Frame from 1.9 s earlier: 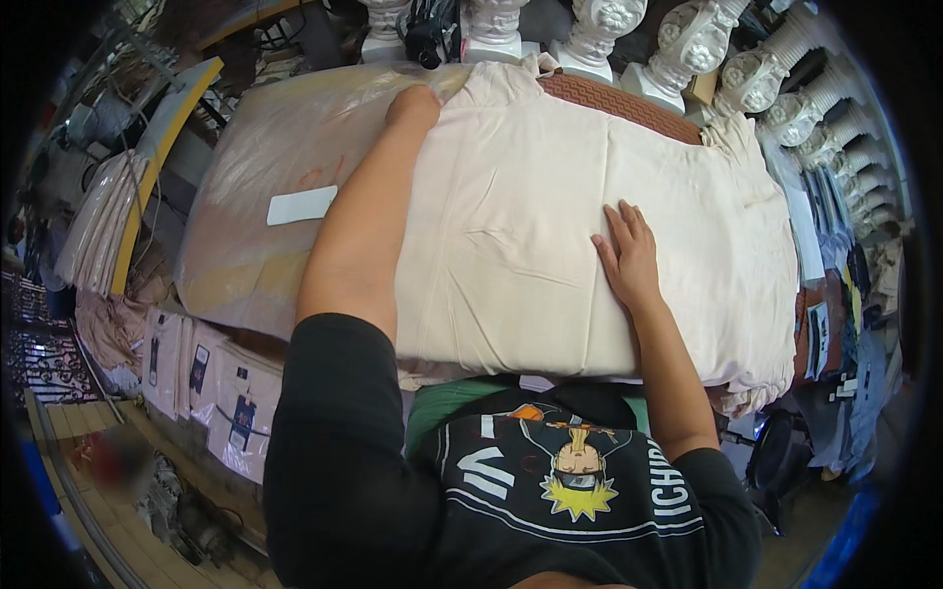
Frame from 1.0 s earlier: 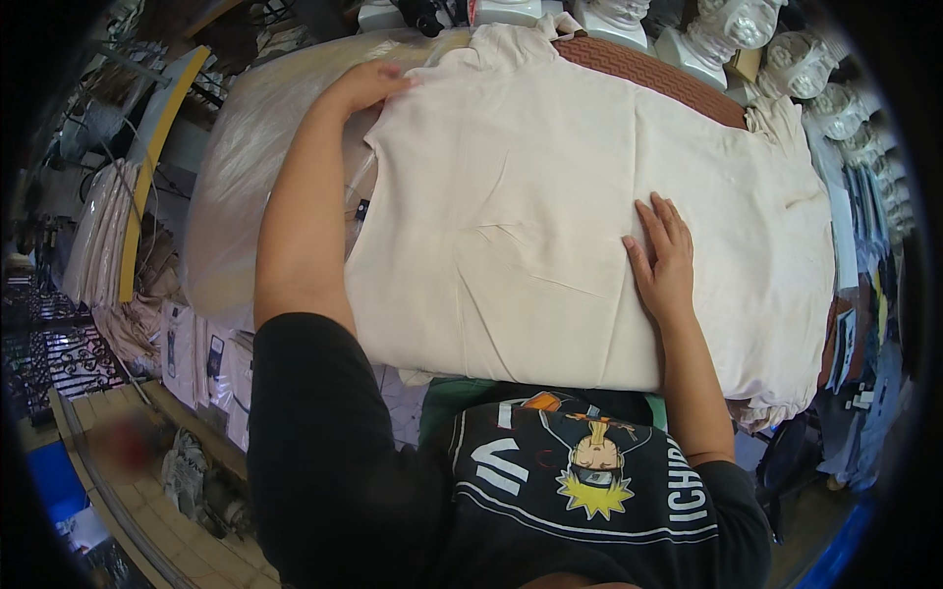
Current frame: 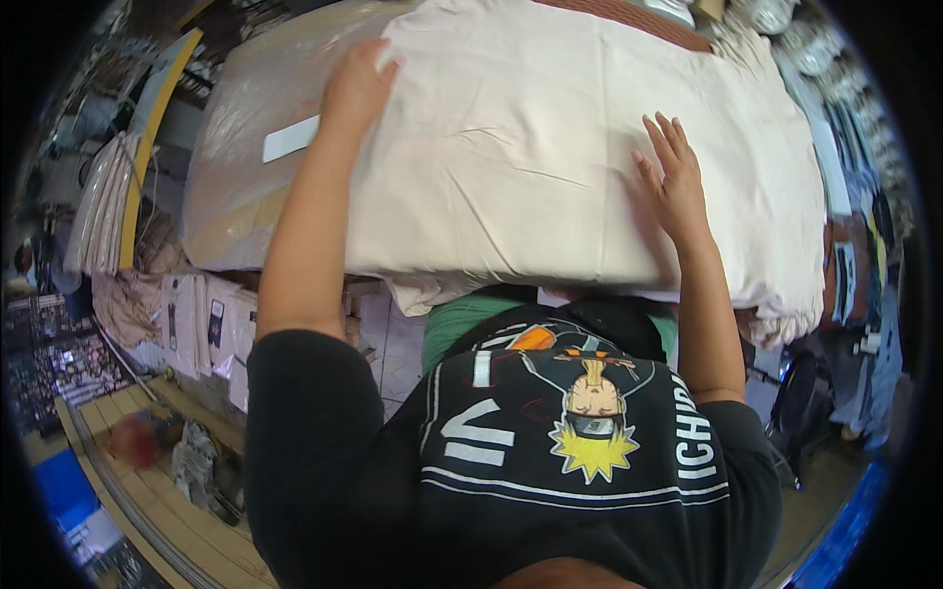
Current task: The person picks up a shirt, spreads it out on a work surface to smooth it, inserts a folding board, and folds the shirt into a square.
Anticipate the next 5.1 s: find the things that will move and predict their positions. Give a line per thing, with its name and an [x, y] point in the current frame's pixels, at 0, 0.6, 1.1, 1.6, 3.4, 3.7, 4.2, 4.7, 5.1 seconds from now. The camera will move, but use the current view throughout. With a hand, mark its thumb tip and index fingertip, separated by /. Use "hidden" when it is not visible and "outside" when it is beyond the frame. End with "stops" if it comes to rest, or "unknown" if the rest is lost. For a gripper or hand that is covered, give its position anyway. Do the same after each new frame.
white and grey cardboard folding board: [822, 140] [822, 140] [822, 140] [817, 155] [788, 172] [670, 215] [628, 207] stops
clear plastic bag: hidden hidden [843, 168] [817, 150] [808, 177] [679, 225] [634, 222] stops
left hand: [398, 67]/[383, 45] [344, 140]/[313, 124] [521, 204]/[509, 156] [508, 207]/[504, 164] [574, 149]/[554, 119] [560, 119]/[516, 83] [566, 107]/[560, 81] [572, 125]/[567, 112] [587, 95]/[580, 81]
right hand: [636, 156]/[649, 121] [659, 205]/[682, 176] [816, 205]/[820, 198] [831, 209]/[832, 217] [763, 209]/[759, 196] [638, 311]/[627, 298] [612, 213]/[614, 182] unknown

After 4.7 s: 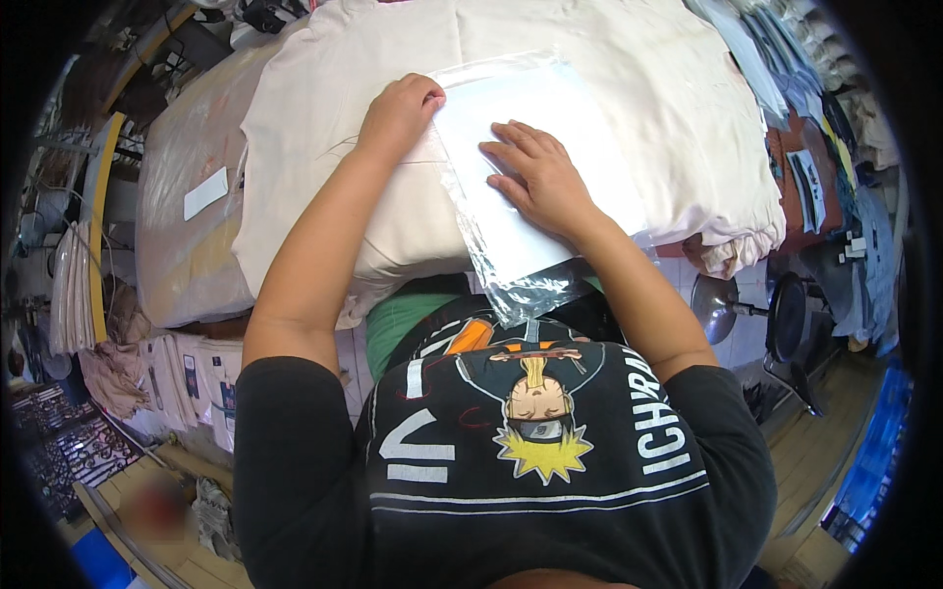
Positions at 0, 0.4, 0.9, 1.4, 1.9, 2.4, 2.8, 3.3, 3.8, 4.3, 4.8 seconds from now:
white and grey cardboard folding board: [533, 174] [531, 172] [533, 174] [536, 191] [524, 166] [486, 187] [494, 176] [476, 165] [483, 171] [483, 144] [475, 188]
clear plastic bag: [530, 184] [530, 184] [528, 164] [532, 180] [523, 147] [486, 159] [489, 151] [476, 138] [482, 147] [483, 134] [480, 188]
left hand: [443, 106]/[437, 96] [451, 73]/[444, 62] [521, 42]/[516, 1] [559, 21]/[564, 7] outside outside outside outside [414, 0]/outside outside [413, 166]/[369, 128]

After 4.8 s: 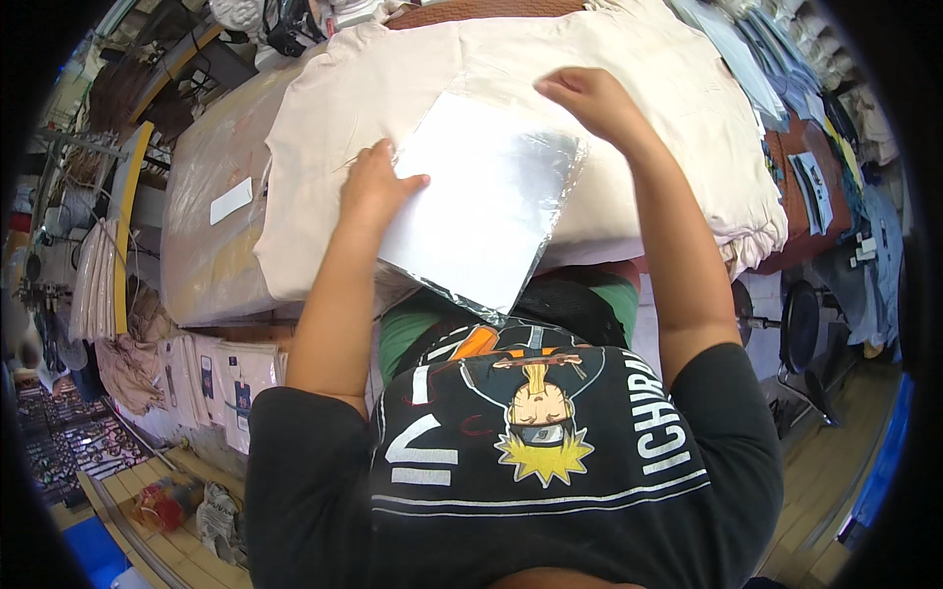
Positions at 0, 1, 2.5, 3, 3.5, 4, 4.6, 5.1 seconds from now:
white and grey cardboard folding board: [479, 199] [503, 102] [519, 90] [488, 79] [395, 131] [356, 187] [354, 178] [357, 178]
clear plastic bag: [483, 199] [357, 216] [264, 389] [237, 391] stops
left hand: [422, 179]/[383, 145] [317, 180]/[321, 169] [222, 411]/[222, 424] [178, 354]/[161, 365] [276, 195]/[279, 180] [282, 214]/[286, 207] [289, 217]/[281, 210] [370, 199]/[341, 173]
right hand: [547, 91]/[552, 95] [586, 43]/[592, 53] [602, 96]/[599, 96] [586, 54]/[581, 53] [500, 97]/[500, 100] [463, 157]/[445, 135] [443, 141]/[453, 113] [442, 146]/[451, 115]

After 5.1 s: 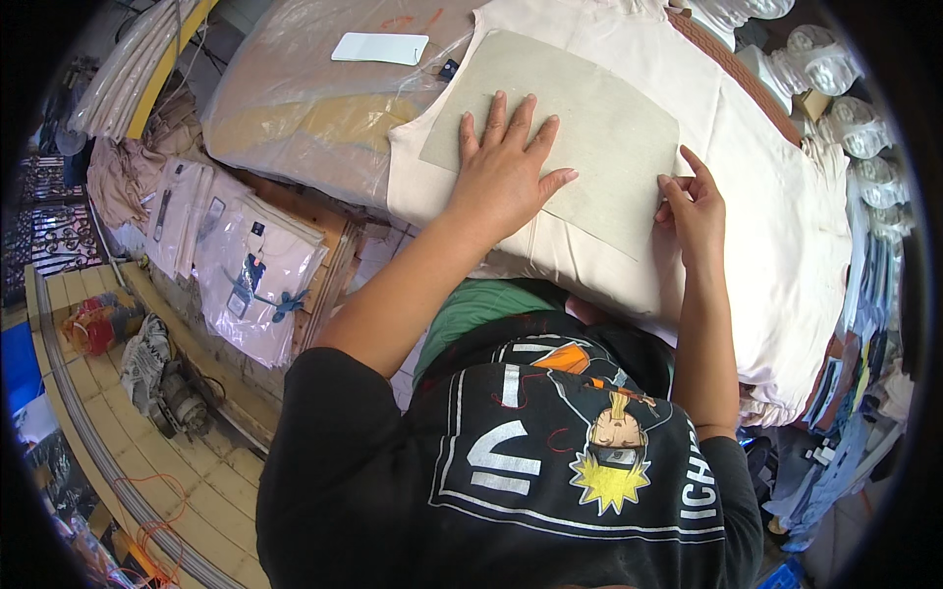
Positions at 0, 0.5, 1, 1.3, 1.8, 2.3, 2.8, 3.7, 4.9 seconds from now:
cream shirt: [695, 147] [695, 147] [695, 147] [695, 147] [695, 147] [695, 147] [695, 147] [666, 221] [690, 184]
right hand: [662, 180]/[679, 154] [664, 182]/[678, 157] [660, 179]/[671, 152] [661, 179]/[675, 156] [790, 304]/[791, 290] [708, 284]/[721, 257] [632, 252]/[659, 207] [696, 382]/[695, 377] [834, 317]/[826, 301]

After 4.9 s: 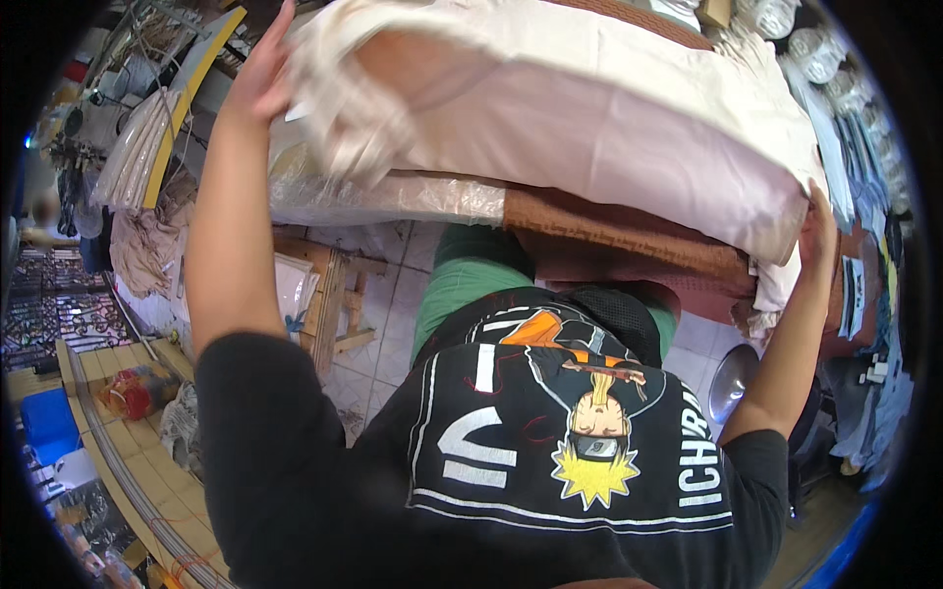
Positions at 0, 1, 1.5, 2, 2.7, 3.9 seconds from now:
cream shirt: [582, 118] [600, 135] [576, 130] [576, 130] [572, 110] [561, 113]
left hand: [287, 28]/[340, 39] [529, 108]/[527, 90] [556, 121]/[567, 92] [514, 123]/[516, 97] [445, 15]/outside outside
right hand: [808, 188]/[794, 179] [762, 156]/[763, 160] [737, 162]/[751, 144] [573, 69]/[560, 46] outside outside

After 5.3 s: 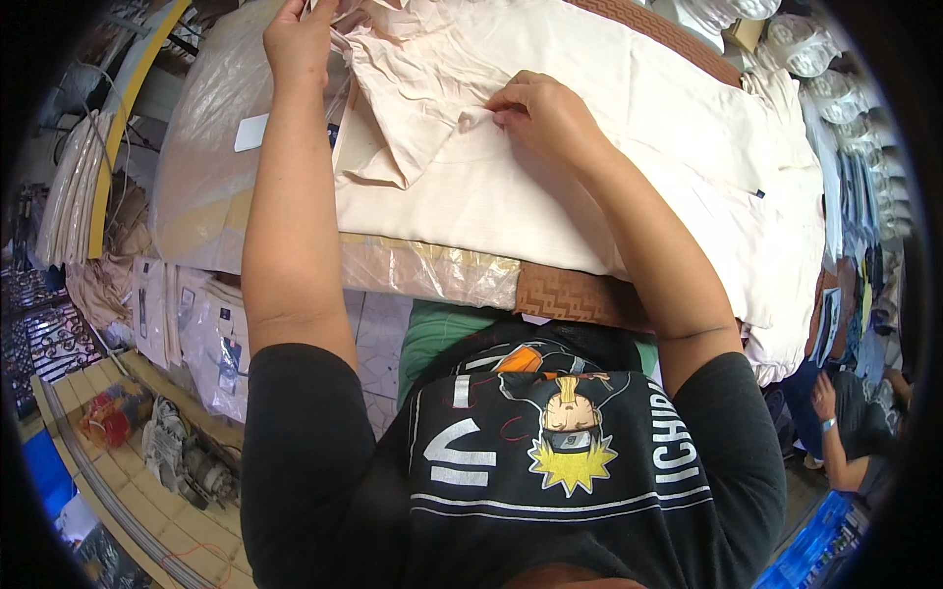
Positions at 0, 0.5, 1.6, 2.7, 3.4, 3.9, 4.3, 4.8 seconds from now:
cream shirt: [567, 177] [596, 166] [617, 152] [604, 148] [560, 160] [602, 179] stops
left hand: outside outside [490, 41]/[473, 24] outside [427, 412]/[404, 385] [446, 86]/[426, 47] [425, 96]/[399, 60] [681, 147]/[709, 106]
right hand: [502, 113]/[498, 104] [611, 111]/[610, 105] [685, 186]/[693, 174] [793, 133]/[793, 126] [762, 269]/[764, 260] [744, 206]/[756, 184] [724, 208]/[748, 187] [813, 278]/[832, 282]

